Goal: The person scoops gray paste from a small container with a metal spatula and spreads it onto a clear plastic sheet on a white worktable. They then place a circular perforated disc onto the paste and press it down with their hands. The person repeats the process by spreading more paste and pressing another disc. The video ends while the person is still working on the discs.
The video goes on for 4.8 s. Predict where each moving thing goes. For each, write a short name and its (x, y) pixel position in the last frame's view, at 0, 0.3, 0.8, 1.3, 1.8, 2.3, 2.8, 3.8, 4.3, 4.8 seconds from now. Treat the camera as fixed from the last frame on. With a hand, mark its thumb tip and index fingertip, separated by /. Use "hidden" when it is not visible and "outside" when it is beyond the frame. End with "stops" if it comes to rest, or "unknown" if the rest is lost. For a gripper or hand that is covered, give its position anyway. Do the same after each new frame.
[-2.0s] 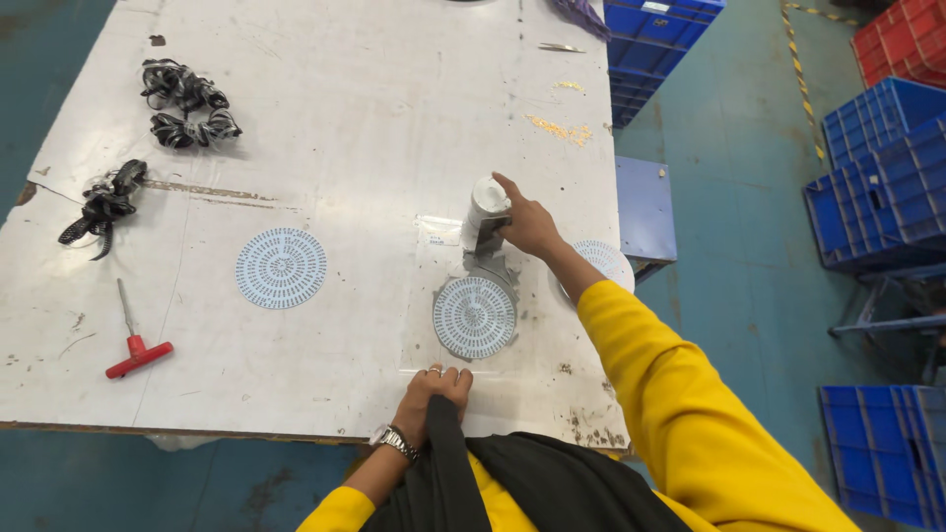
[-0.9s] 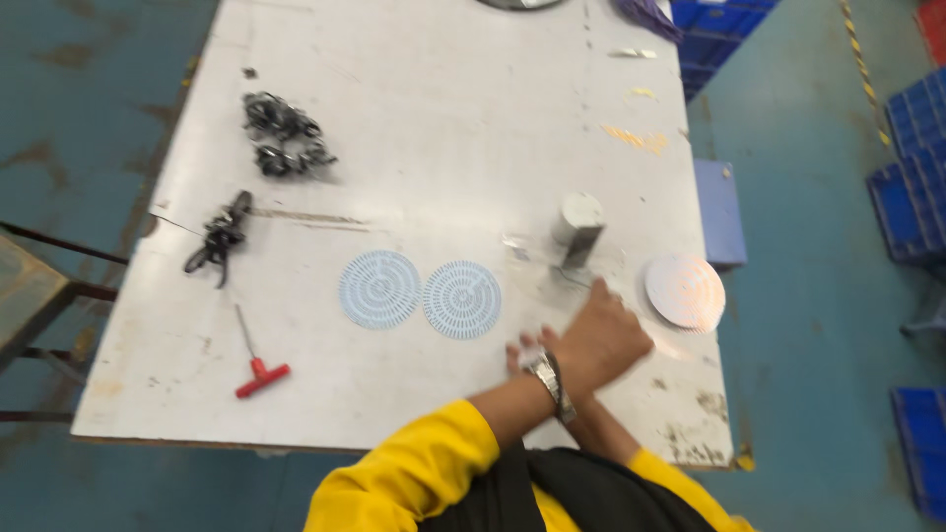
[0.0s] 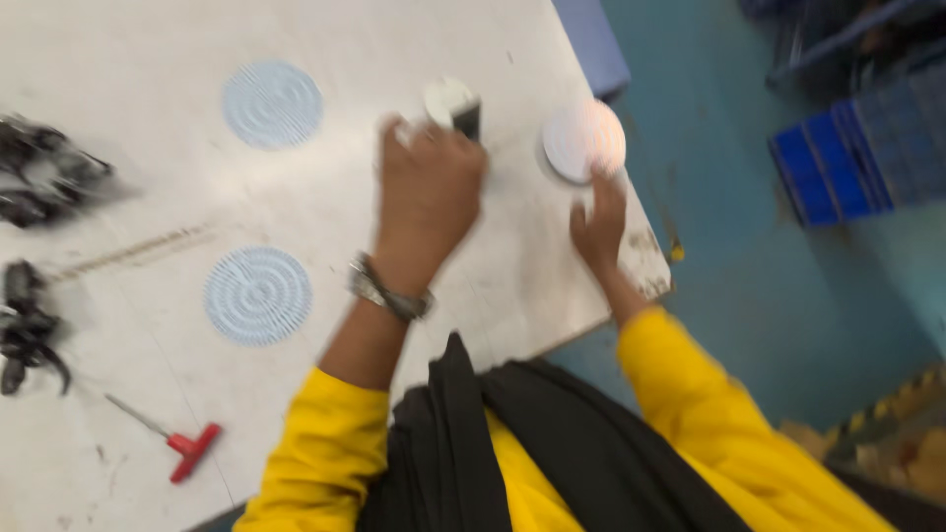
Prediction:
clear plastic stencil sheet: (480, 155) (493, 167) (482, 174) (500, 219) (507, 209) (499, 207) (500, 208) (484, 238) stops
round perforated disc: (584, 140) (581, 141) (525, 244) (514, 255) (503, 255) (496, 249) (495, 233) (484, 240) (487, 246) (488, 248)
left hand: (454, 173)/(464, 176) (460, 171)/(457, 179) (476, 196)/(466, 215) (500, 287)/(497, 276) (491, 273)/(485, 264) (497, 281)/(494, 269) (501, 279)/(497, 266) (537, 315)/(530, 292) stops
right hand: (575, 196)/(592, 151) (544, 171)/(562, 122) (509, 273)/(499, 259) (562, 255)/(554, 230) (522, 279)/(520, 230) (516, 285)/(523, 237) (519, 255)/(528, 206) (532, 248)/(537, 200) (524, 257)/(528, 205) (527, 258)/(527, 209)

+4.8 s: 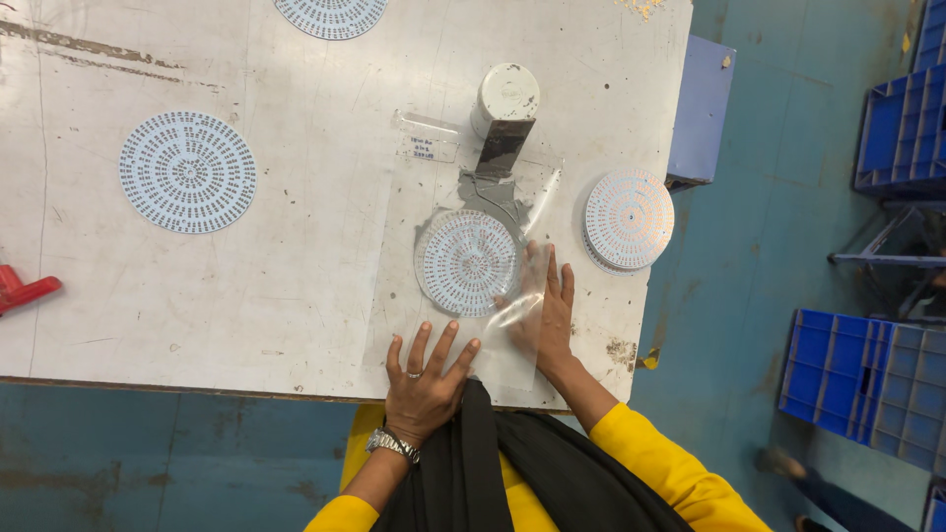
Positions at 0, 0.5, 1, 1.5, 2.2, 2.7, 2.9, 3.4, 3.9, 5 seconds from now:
right hand: (497, 297)/(527, 249) (497, 304)/(526, 254) (502, 307)/(525, 265) (498, 304)/(524, 265) (495, 306)/(522, 272) (493, 303)/(518, 269) (499, 305)/(520, 268) (502, 301)/(520, 258) (507, 305)/(530, 266) (506, 303)/(528, 259)

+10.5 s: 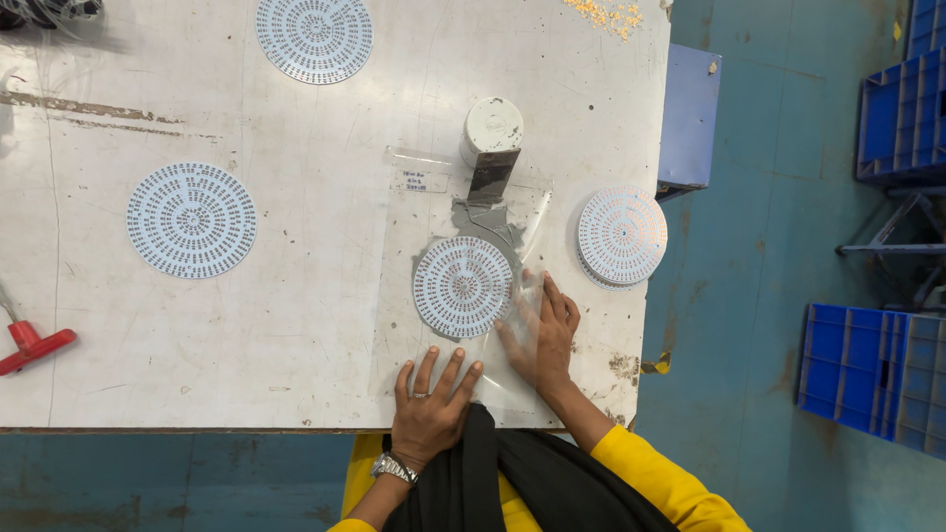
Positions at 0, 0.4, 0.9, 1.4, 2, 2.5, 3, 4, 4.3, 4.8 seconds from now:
right hand: (500, 323)/(512, 290) (500, 323)/(513, 292) (501, 325)/(516, 290) (502, 325)/(516, 290) (511, 318)/(517, 285) (506, 318)/(517, 287) (505, 320)/(515, 291) (520, 325)/(526, 306) (564, 309)/(552, 298) (515, 178)/(532, 105)

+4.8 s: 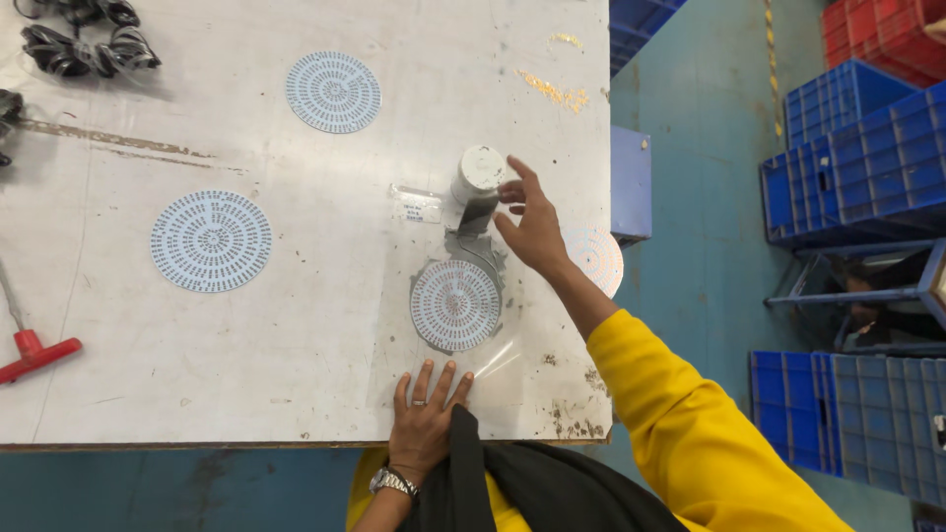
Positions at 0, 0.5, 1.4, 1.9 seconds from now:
flat metal spatula: (477, 216) (481, 227) (465, 246) (450, 328)
right hand: (496, 215)/(509, 157) (491, 223)/(478, 216) (455, 273)/(440, 271) (455, 330)/(446, 333)

